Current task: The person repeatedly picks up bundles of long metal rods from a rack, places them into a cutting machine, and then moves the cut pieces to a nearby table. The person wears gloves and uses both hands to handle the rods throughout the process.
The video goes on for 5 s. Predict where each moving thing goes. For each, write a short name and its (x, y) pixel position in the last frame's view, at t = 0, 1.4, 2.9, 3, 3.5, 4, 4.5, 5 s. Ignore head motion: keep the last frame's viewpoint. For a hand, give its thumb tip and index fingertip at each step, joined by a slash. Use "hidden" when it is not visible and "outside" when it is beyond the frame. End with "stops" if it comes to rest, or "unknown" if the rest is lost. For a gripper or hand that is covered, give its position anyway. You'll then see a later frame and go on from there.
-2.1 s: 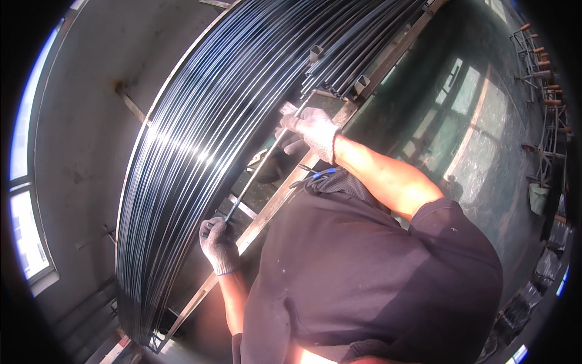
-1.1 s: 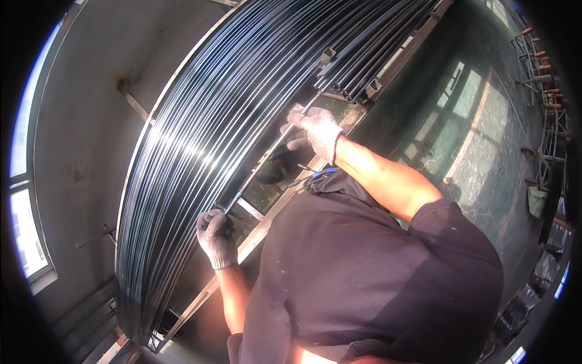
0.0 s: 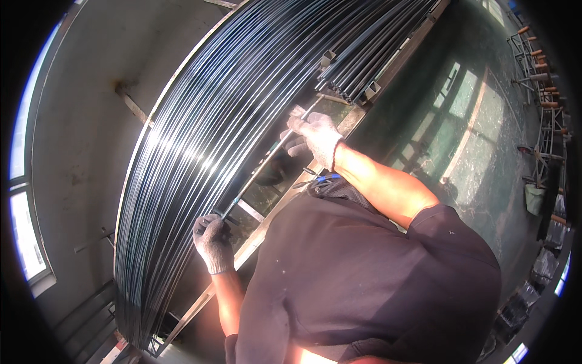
thin metal rod tool with blue band and T-handle: (269, 157) (268, 145) (295, 158) (291, 157) (300, 162) (304, 166) stops
left hand: (220, 220)/(216, 223) (224, 208)/(217, 214) (250, 212)/(246, 217) (246, 211)/(240, 218) (252, 214)/(248, 216) (262, 222)/(257, 227) (268, 222)/(264, 225) (265, 219)/(262, 221)
right hand: (291, 116)/(289, 120) (287, 102)/(289, 105) (316, 117)/(314, 123) (315, 117)/(312, 123) (321, 122)/(319, 130) (320, 127)/(320, 130) (325, 128)/(325, 130) (326, 122)/(325, 127)

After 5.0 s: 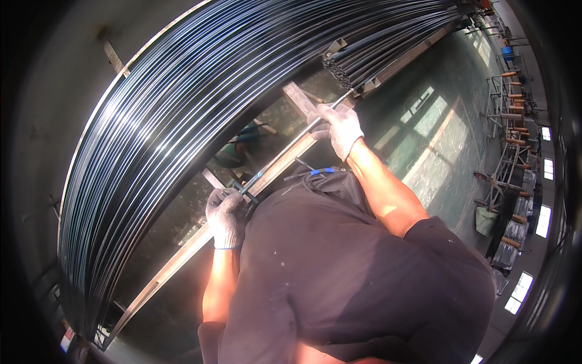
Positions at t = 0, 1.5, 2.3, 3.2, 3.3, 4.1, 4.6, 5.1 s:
thin metal rod tool with blue band and T-handle: (294, 141) (288, 137) (289, 137) (285, 136) stops
left hand: (236, 195)/(232, 197) (232, 193)/(225, 197) (233, 192)/(227, 195) (231, 194)/(224, 199) (231, 190)/(224, 194) (230, 189)/(224, 192) stops
right hand: (320, 103)/(316, 109) (311, 101)/(309, 108) (316, 101)/(313, 104) (310, 100)/(306, 104) stops

